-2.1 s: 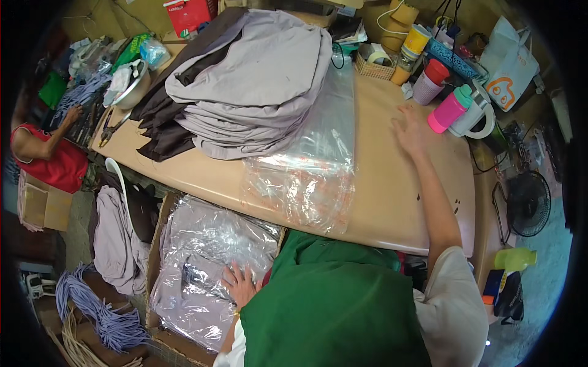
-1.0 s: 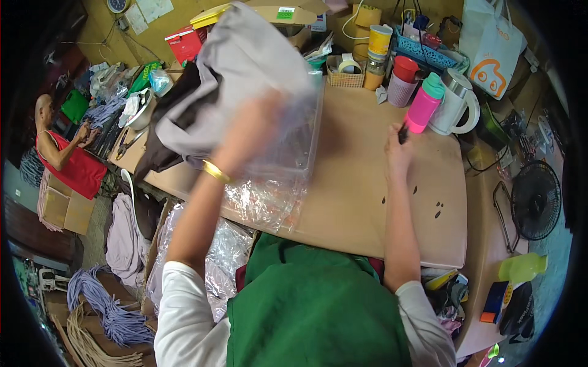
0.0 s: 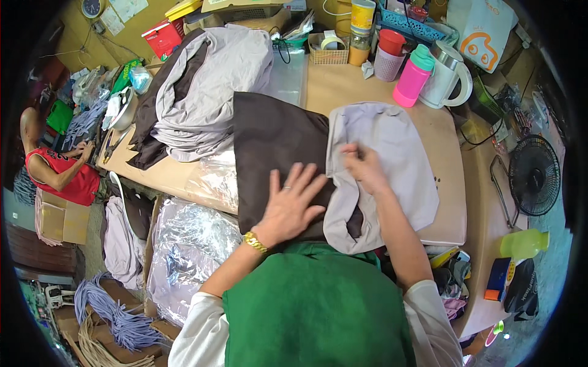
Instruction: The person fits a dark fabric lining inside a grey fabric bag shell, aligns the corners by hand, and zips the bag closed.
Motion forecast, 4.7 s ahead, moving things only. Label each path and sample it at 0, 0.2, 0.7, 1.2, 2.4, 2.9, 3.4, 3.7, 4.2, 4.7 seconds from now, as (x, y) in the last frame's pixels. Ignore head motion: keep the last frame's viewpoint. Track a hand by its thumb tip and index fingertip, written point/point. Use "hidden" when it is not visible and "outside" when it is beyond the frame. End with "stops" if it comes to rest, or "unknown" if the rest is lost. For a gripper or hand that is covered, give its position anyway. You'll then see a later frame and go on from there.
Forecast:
grey fabric bag with dark lining: (329, 170) (338, 177) (342, 179) (349, 176) (336, 164) (339, 186) (345, 165) (354, 148) (354, 180) (357, 185)
small black thread snips: (358, 152) (397, 150) (361, 148) (420, 152) hidden (422, 146) (403, 136) (392, 131) (374, 122) (386, 146)
left hand: (321, 207)/(322, 177) (275, 191)/(267, 174) (278, 133)/(250, 108) (270, 125)/(273, 122) (145, 231)/(124, 217) (125, 299)/(56, 266) (240, 134)/(242, 118) (248, 146)/(250, 129) (351, 173)/(351, 138) (321, 206)/(327, 170)
right hand: (343, 156)/(342, 149) (380, 150)/(378, 151) (346, 157)/(355, 146) (408, 154)/(407, 144) (375, 148)/(365, 136) (413, 146)/(416, 139) (454, 82)/(452, 70) (481, 140)/(481, 137) (379, 127)/(379, 118) (387, 151)/(387, 138)

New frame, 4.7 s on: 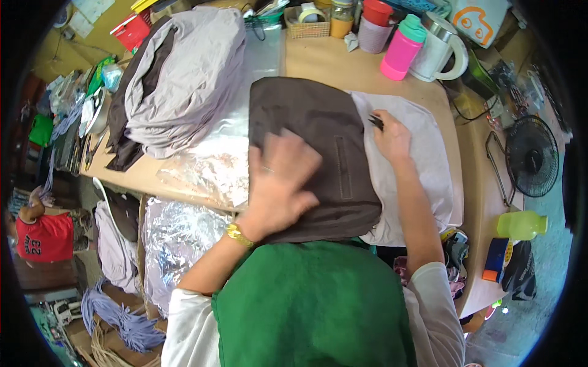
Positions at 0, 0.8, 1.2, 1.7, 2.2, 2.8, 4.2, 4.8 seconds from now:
grey fabric bag with dark lining: (347, 165) (348, 168) (358, 170) (356, 189) (354, 198) (355, 195) (356, 205) (356, 201)
small black thread snips: (377, 122) (388, 132) (371, 132) (334, 132) (333, 148) (356, 130) (349, 131) (340, 135)
left hand: (309, 193)/(313, 154) (263, 99)/(247, 89) (312, 111)/(306, 103) (298, 134)/(300, 112) (305, 144)/(302, 121) (283, 121)/(292, 131) (295, 128)/(304, 125) (297, 123)/(303, 137)
right hand: (378, 127)/(377, 113) (387, 134)/(385, 122) (340, 104)/(342, 88) (308, 135)/(322, 135) (320, 144)/(329, 140) (332, 138)/(346, 116) (328, 142)/(356, 98) (327, 139)/(332, 120)

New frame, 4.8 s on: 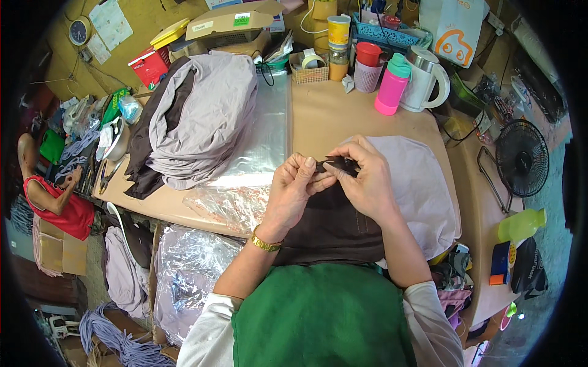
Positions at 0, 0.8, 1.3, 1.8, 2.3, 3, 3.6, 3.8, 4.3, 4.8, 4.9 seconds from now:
grey fabric bag with dark lining: (358, 218) (353, 230) (355, 232) (363, 206) (372, 204) (373, 203) (367, 204) stops
small black thread snips: (342, 165) (326, 167) (331, 165) (366, 149) (403, 139) (440, 131) (400, 127) (400, 128) (403, 130) (395, 131) (397, 130)
left hand: (307, 158)/(312, 169) (306, 151)/(315, 166) (310, 154)/(319, 168) (250, 142)/(264, 140) (241, 141)/(253, 162) (215, 178)/(224, 189) (311, 167)/(315, 170) (308, 167)/(309, 156) (308, 178)/(305, 182) (319, 188)/(314, 188) (312, 186)/(309, 188)
right hand: (331, 169)/(335, 154) (335, 172)/(341, 175) (337, 171)/(345, 173) (346, 143)/(352, 150) (386, 127)/(389, 139) (426, 116)/(423, 123) (379, 119)/(384, 129) (379, 119)/(384, 130) (385, 120)/(389, 132) (376, 122)/(381, 133) (377, 121)/(382, 132)

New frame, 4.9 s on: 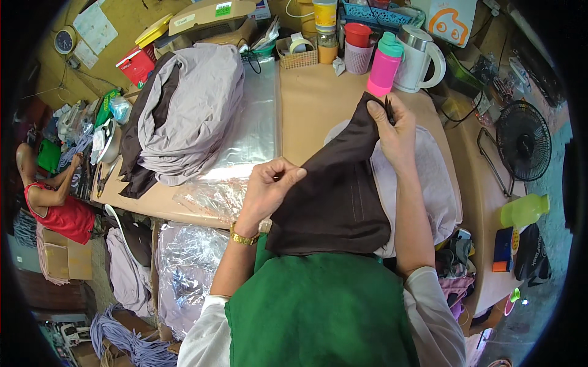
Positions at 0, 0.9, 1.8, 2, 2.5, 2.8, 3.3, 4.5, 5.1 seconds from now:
grey fabric bag with dark lining: (361, 189) (357, 184) (378, 176) (378, 174) (369, 171) (367, 170) (376, 169) (364, 171) (364, 171)
small black thread snips: (390, 111) hidden (338, 140) (335, 143) (306, 160) (299, 160) (329, 143) (305, 167) (297, 163)
left hand: (302, 174)/(299, 176) (267, 144)/(268, 156) (300, 166)/(289, 173) (284, 168)/(285, 180) (285, 163)/(289, 175) (283, 164)/(288, 174) (289, 174)/(290, 178) (285, 170)/(288, 173) (282, 172)/(285, 175)
right hand: (367, 102)/(374, 114) (353, 148)/(358, 134) (331, 142)/(337, 136) (330, 145)/(337, 139) (310, 166)/(310, 154) (304, 161)/(305, 150) (325, 149)/(328, 137) (307, 176)/(309, 164) (303, 169)/(306, 162)

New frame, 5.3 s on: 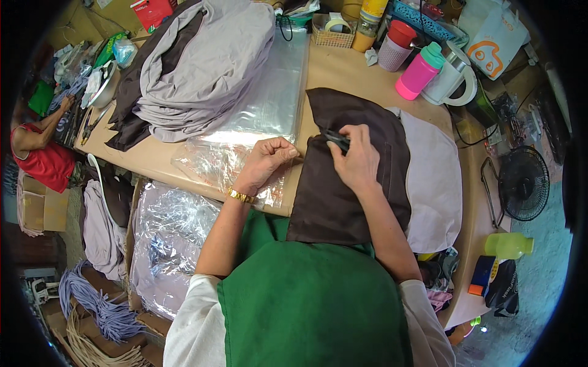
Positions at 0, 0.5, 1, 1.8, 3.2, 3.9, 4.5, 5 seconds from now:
grey fabric bag with dark lining: (384, 170) (405, 175) (401, 177) (383, 181) (383, 176) (391, 168) (388, 175) (396, 168)
small black thread snips: (336, 139) (353, 150) (337, 157) (378, 131) (368, 138) (384, 128) (372, 133) (337, 148)
left hand: (295, 151)/(297, 153) (306, 154)/(310, 156) (308, 157)/(314, 158) (304, 164)/(298, 170) (321, 150)/(308, 137) (307, 114)/(311, 114) (318, 145)/(318, 158) (319, 144)/(321, 158)
right hand: (334, 145)/(345, 134) (351, 156)/(359, 142) (339, 165)/(351, 163) (370, 130)/(381, 126) (362, 135)/(374, 131) (379, 128)/(387, 126) (367, 137)/(373, 128) (339, 153)/(345, 143)

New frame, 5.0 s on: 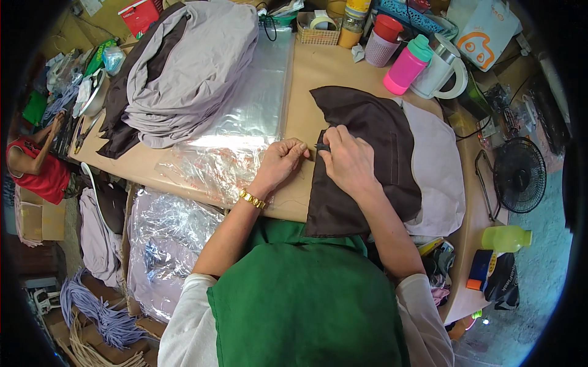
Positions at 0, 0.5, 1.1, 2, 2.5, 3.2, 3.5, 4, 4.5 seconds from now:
grey fabric bag with dark lining: (384, 165) (391, 161) (396, 160) (393, 163) (395, 164) (397, 161) (393, 154) (385, 150) (389, 147)
small black thread snips: (322, 147) (354, 135) (371, 128) (369, 129) (372, 127) (373, 129) (358, 131) (328, 163) (356, 135)
left hand: (304, 144)/(308, 157) (326, 164)/(315, 169) (345, 146)/(331, 134) (334, 148)/(320, 129) (274, 245)/(267, 247) (320, 165)/(308, 174) (303, 156)/(300, 170) (306, 156)/(302, 171) (274, 143)/(275, 157)
right hand: (325, 152)/(330, 142) (349, 134)/(358, 129) (364, 123)/(369, 125) (362, 121)/(369, 128) (366, 119)/(371, 126) (364, 120)/(370, 124) (350, 133)/(357, 129) (331, 169)/(336, 154) (341, 145)/(355, 126)

